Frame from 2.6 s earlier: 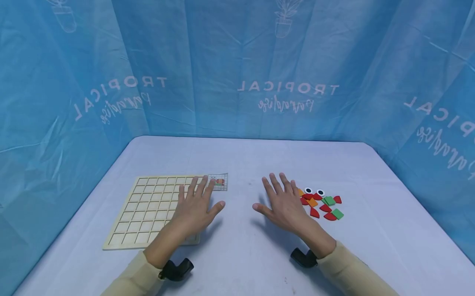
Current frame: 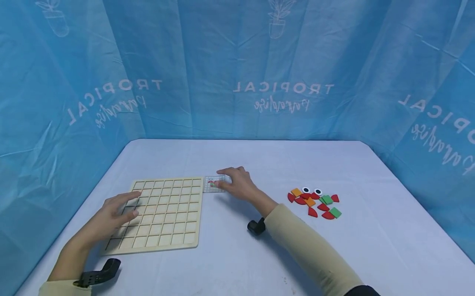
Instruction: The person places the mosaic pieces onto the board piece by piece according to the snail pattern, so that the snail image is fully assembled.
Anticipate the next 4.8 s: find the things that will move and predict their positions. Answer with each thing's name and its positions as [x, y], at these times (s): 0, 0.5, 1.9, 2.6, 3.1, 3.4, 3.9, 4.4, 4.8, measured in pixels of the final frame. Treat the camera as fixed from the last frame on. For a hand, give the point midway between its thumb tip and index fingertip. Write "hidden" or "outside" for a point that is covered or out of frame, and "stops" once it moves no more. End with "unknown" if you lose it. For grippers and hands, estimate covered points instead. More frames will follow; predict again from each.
wooden grid board: [159, 212] [159, 212] [160, 213] [190, 213] [217, 209] [234, 207] [247, 204] stops
snail pattern card: [215, 183] [215, 183] [217, 183] [246, 181] [270, 180] [282, 179] [291, 178] stops
left hand: [137, 201] [127, 206] [121, 211] [152, 210] [179, 207] [196, 204] [209, 201] stops
right hand: [212, 177] [211, 178] [215, 184] [242, 182] [267, 181] [278, 181] [287, 180] [288, 179] [293, 176]

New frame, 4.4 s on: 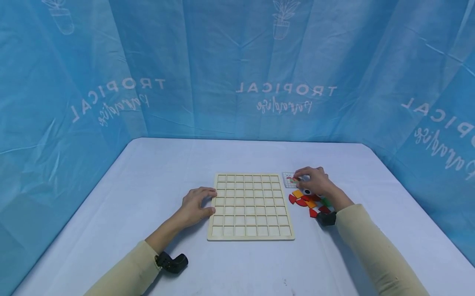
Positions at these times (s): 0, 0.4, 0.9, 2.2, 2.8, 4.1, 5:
right hand: [289, 180] [295, 177] [313, 187] [301, 195] stops

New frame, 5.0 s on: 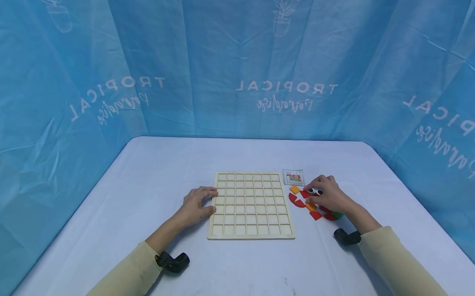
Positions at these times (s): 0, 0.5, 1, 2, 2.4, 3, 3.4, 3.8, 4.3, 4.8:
red quarter-circle tile: [305, 194] [305, 193] [297, 189] [270, 188] stops
right hand: [298, 195] [297, 194] [289, 189] [263, 189] [262, 191] [261, 192] [268, 187] [292, 185] [311, 194] [310, 199]

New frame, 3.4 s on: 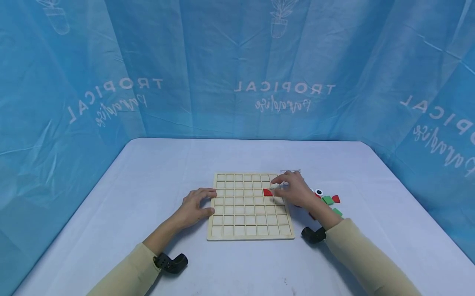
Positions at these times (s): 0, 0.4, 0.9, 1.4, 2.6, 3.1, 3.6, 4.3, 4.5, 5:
red quarter-circle tile: [315, 197] [315, 197] [315, 197] [314, 197] [313, 197] [300, 195] [277, 196] [269, 199] stops
right hand: [267, 187] [291, 185] [309, 194] [309, 198] [306, 198] [293, 196] [268, 197] [261, 200] [261, 200] [266, 195]

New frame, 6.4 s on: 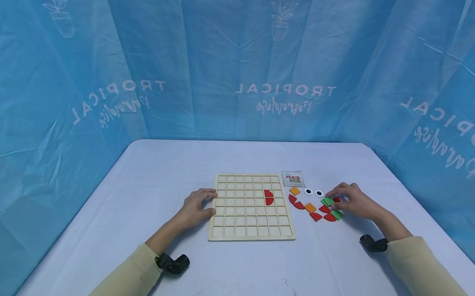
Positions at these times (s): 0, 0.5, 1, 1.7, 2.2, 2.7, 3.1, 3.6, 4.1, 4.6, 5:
green square tile: [328, 201] [328, 201] [307, 197] [265, 187] [258, 189] [259, 192] [259, 193] [259, 193] [259, 192] [258, 191] [292, 183]
right hand: [322, 201] [321, 201] [300, 198] [259, 188] [254, 189] [254, 193] [253, 193] [253, 192] [254, 192] [254, 190] [285, 184]

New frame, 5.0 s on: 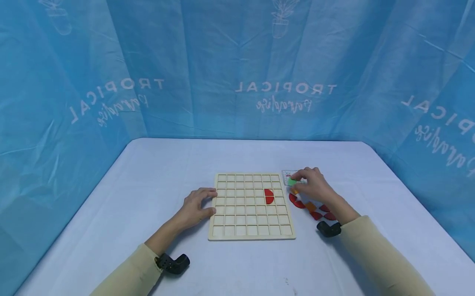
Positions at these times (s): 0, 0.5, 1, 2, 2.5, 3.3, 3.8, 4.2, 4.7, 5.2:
green square tile: [292, 182] [315, 196] hidden hidden hidden [314, 198] stops
orange square tile: [294, 191] [294, 191] [294, 191] [298, 191] [279, 186] [258, 189] stops
right hand: [285, 183] [307, 196] [294, 191] [291, 193] [273, 187] [252, 190] [252, 193] [256, 187] [291, 195] [304, 204]

